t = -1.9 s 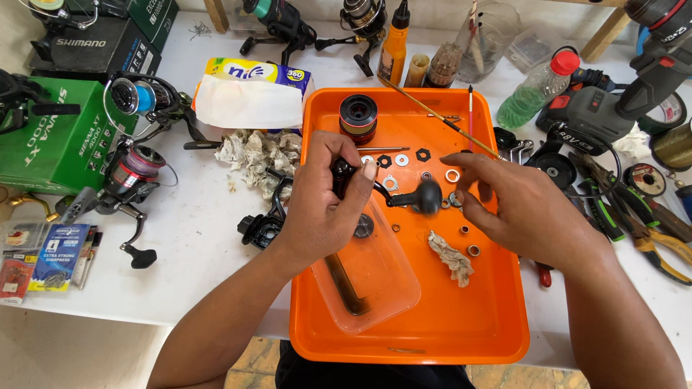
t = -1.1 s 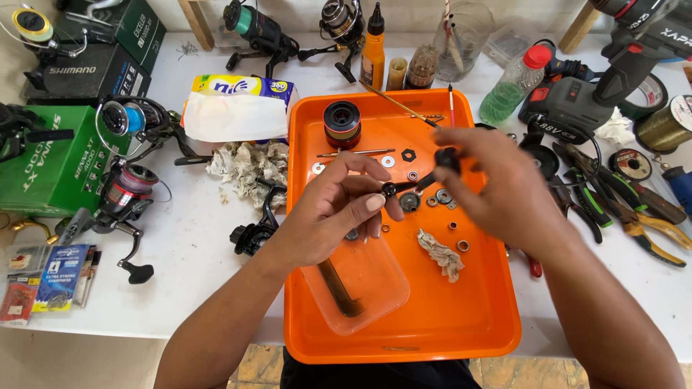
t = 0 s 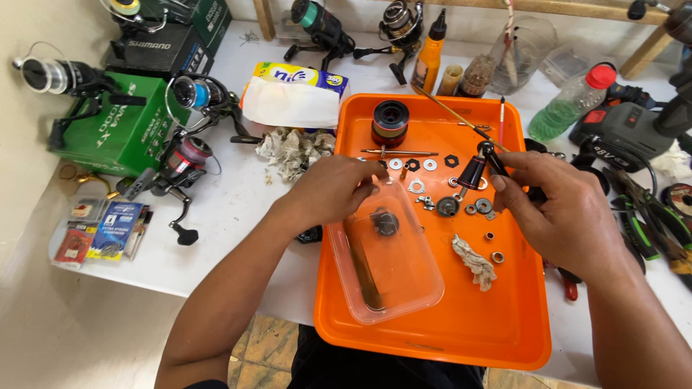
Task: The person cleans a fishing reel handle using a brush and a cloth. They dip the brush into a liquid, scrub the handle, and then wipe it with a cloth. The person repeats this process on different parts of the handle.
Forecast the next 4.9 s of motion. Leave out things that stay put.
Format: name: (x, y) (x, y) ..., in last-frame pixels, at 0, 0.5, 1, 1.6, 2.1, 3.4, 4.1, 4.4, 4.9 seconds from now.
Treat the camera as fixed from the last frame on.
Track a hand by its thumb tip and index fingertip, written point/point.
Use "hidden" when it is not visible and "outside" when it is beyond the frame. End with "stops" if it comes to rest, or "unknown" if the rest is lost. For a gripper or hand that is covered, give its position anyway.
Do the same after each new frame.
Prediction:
black fishing reel handle: (494, 162) (490, 162) (454, 208) (408, 245) (414, 248) (436, 267) (442, 268) (440, 264) (442, 249)
clear plastic tub of cleaning liquid: (385, 252) (227, 193) (232, 218) (250, 209) stops
crumpled white wiping tissue: (474, 263) (474, 263) (474, 263) hidden hidden (438, 239) (426, 243) (431, 236) (425, 246)
left hand: (368, 184)/(383, 180) (251, 131)/(260, 130) (251, 163)/(264, 164) (321, 189)/(323, 165) (408, 260)/(408, 241) (415, 259)/(417, 248) (423, 271)/(419, 260) (420, 260)/(427, 257) (421, 266)/(425, 246)
right hand: (501, 182)/(500, 155) (495, 181)/(493, 158) (463, 221)/(460, 213) (418, 255)/(417, 249) (422, 257)/(420, 243) (452, 249)/(446, 239) (442, 282)/(446, 263) (439, 273)/(443, 262) (437, 254)/(446, 245)

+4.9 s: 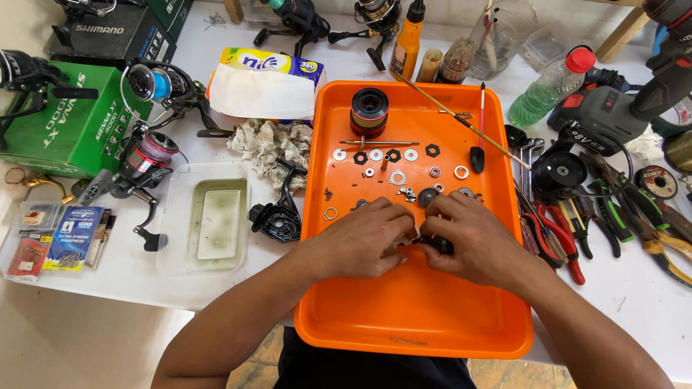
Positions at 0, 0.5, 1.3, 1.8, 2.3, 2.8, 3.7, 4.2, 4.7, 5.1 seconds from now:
black fishing reel handle: (426, 241) (434, 226) (408, 261) (423, 243) (408, 262) (426, 229) (432, 252) (406, 266) (413, 265) (430, 255)
crumpled white wiping tissue: (409, 240) (418, 236) (415, 269) (407, 270) (414, 273) (406, 242) (415, 278) (418, 274) (418, 277) (418, 285)
left hand: (405, 260)/(408, 239) (399, 228)/(419, 219) (421, 260)/(422, 228) (408, 257)/(415, 225) (417, 262)/(415, 227) (406, 249)/(407, 221) (414, 263)/(411, 235) (422, 258)/(412, 227) (421, 258)/(415, 230) (418, 271)/(417, 236)
right hand: (421, 247)/(430, 237) (438, 226)/(435, 217) (434, 244)/(425, 236) (454, 228)/(445, 216) (429, 244)/(425, 241) (448, 211)/(446, 221) (458, 227)/(453, 233) (434, 238)/(415, 234) (440, 250)/(429, 238) (448, 227)/(441, 220)

